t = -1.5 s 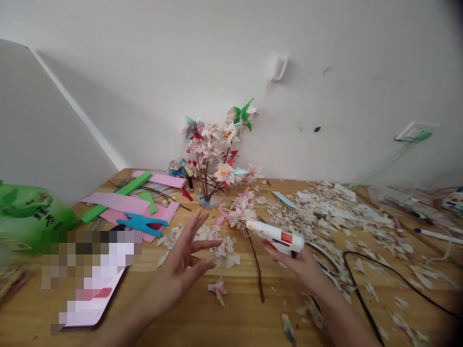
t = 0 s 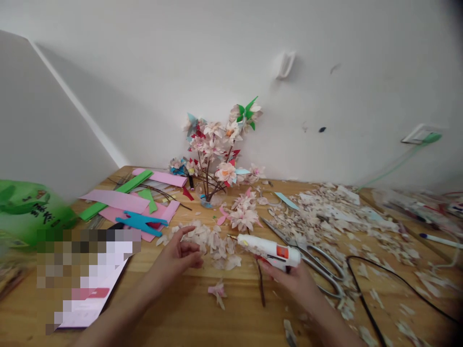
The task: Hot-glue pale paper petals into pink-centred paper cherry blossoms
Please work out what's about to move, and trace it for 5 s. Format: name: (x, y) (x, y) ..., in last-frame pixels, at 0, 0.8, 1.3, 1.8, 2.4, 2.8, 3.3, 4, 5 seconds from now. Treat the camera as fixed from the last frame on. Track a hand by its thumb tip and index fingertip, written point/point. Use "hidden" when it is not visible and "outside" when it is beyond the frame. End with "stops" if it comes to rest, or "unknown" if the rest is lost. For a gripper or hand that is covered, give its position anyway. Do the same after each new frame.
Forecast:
white hot glue gun: (272, 252) (270, 249) (269, 248) (269, 249) (269, 251) (268, 251) (268, 251) (268, 249) (261, 272)
pale paper petal: hidden hidden hidden hidden hidden hidden hidden (180, 236) (198, 255)
left hand: (205, 250)/(196, 229) (191, 254)/(203, 236) (189, 253)/(196, 221) (182, 261)/(190, 226) (170, 258)/(191, 230) (171, 252)/(189, 229) (178, 254)/(193, 233) (177, 249)/(183, 228) (203, 257)/(193, 240)
right hand: (260, 263)/(256, 252) (258, 256)/(257, 249) (258, 257)/(256, 249) (259, 258)/(256, 249) (259, 259)/(256, 251) (258, 259)/(256, 251) (259, 259)/(255, 250) (259, 259)/(256, 249) (251, 278)/(251, 278)

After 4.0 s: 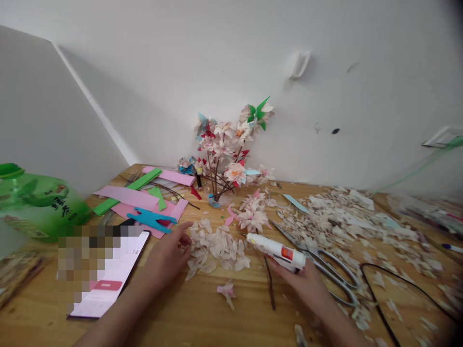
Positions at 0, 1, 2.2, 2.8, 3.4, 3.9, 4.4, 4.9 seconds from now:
white hot glue gun: (279, 252) (272, 273) (267, 282) (268, 282) (269, 282) (269, 284) (274, 281) (279, 277)
pale paper petal: (190, 234) (208, 254) (216, 261) stops
left hand: (187, 246)/(192, 226) (214, 256)/(202, 238) (216, 259)/(200, 236) stops
right hand: (269, 260)/(265, 250) (262, 279)/(262, 280) (256, 290)/(260, 289) (256, 292)/(262, 292) (258, 291)/(264, 293) (257, 292)/(265, 296) unknown

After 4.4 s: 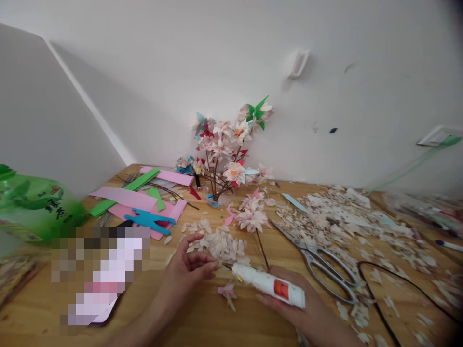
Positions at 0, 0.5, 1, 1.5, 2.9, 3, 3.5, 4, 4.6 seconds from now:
white hot glue gun: (275, 281) (280, 277) (308, 259) (303, 261) (305, 269) stops
small pink-centred paper blossom: (228, 293) (228, 293) (228, 293) (228, 293) (228, 293) (228, 293) (229, 290) (232, 295) (232, 267)
pale paper petal: (219, 263) (219, 264) (213, 258) (209, 256) (208, 255) (207, 255) (206, 255) (212, 264) (208, 254)
left hand: (219, 262)/(202, 237) (217, 263)/(203, 237) (211, 256)/(200, 236) (208, 254)/(198, 235) (208, 254)/(198, 237) (207, 253)/(197, 236) (206, 253)/(198, 237) (210, 264)/(207, 241) (207, 253)/(197, 232)

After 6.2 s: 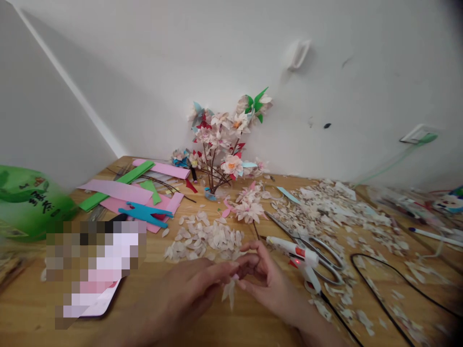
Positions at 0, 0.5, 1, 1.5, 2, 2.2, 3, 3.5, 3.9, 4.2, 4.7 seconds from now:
left hand: (217, 284)/(238, 267) (210, 288)/(244, 278) (208, 300)/(229, 254) (209, 294)/(227, 252) (205, 299)/(231, 257) (208, 304)/(242, 262) (217, 295)/(221, 239) (211, 289)/(214, 234) (211, 288)/(213, 234) (210, 289)/(213, 234) (207, 301)/(222, 242)
right hand: (236, 280)/(241, 256) (237, 279)/(242, 254) (238, 277)/(243, 252) (239, 275)/(243, 251) (237, 272)/(242, 251) (236, 272)/(241, 251) (236, 274)/(240, 255) (237, 270)/(240, 255) (237, 268)/(239, 255) (237, 269)/(240, 257) (235, 274)/(240, 256)

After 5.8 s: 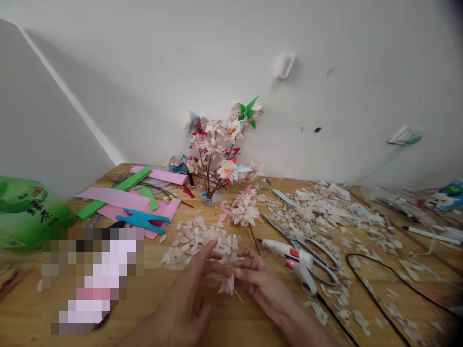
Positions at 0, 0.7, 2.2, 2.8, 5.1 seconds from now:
small pink-centred paper blossom: (228, 284) (228, 284) (228, 285) (214, 294) (214, 294)
left hand: (204, 302)/(213, 242) (204, 298)/(210, 239) (176, 225)/(172, 228) (200, 249)/(198, 242) (169, 305)/(152, 330)
right hand: (234, 271)/(240, 256) (234, 269)/(240, 256) (230, 271)/(237, 261) (222, 284)/(224, 277) (285, 267)/(280, 260)

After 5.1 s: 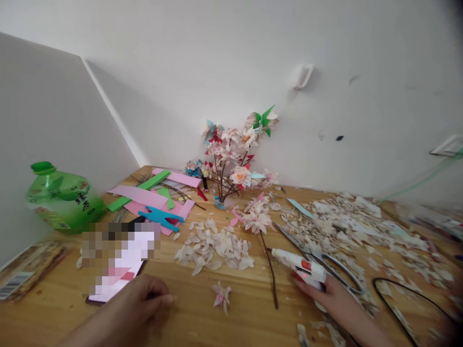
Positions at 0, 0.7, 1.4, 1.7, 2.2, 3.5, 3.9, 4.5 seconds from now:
white hot glue gun: (302, 267) (316, 261) (299, 261) (298, 260) (282, 260) hidden (275, 273) (277, 273)
pale paper petal: hidden hidden hidden (220, 242) (223, 244) (226, 247) stops
large metal scissors: (316, 256) (310, 246) stops
left hand: (180, 296)/(164, 317) (202, 257)/(209, 239) (217, 253)/(230, 235) (214, 244)/(221, 227) (221, 246)/(216, 231) (223, 244)/(212, 229) stops
right hand: (298, 279)/(293, 272) (307, 269)/(302, 261) (285, 267)/(284, 257) (285, 265)/(282, 254) (271, 271)/(266, 260) unknown

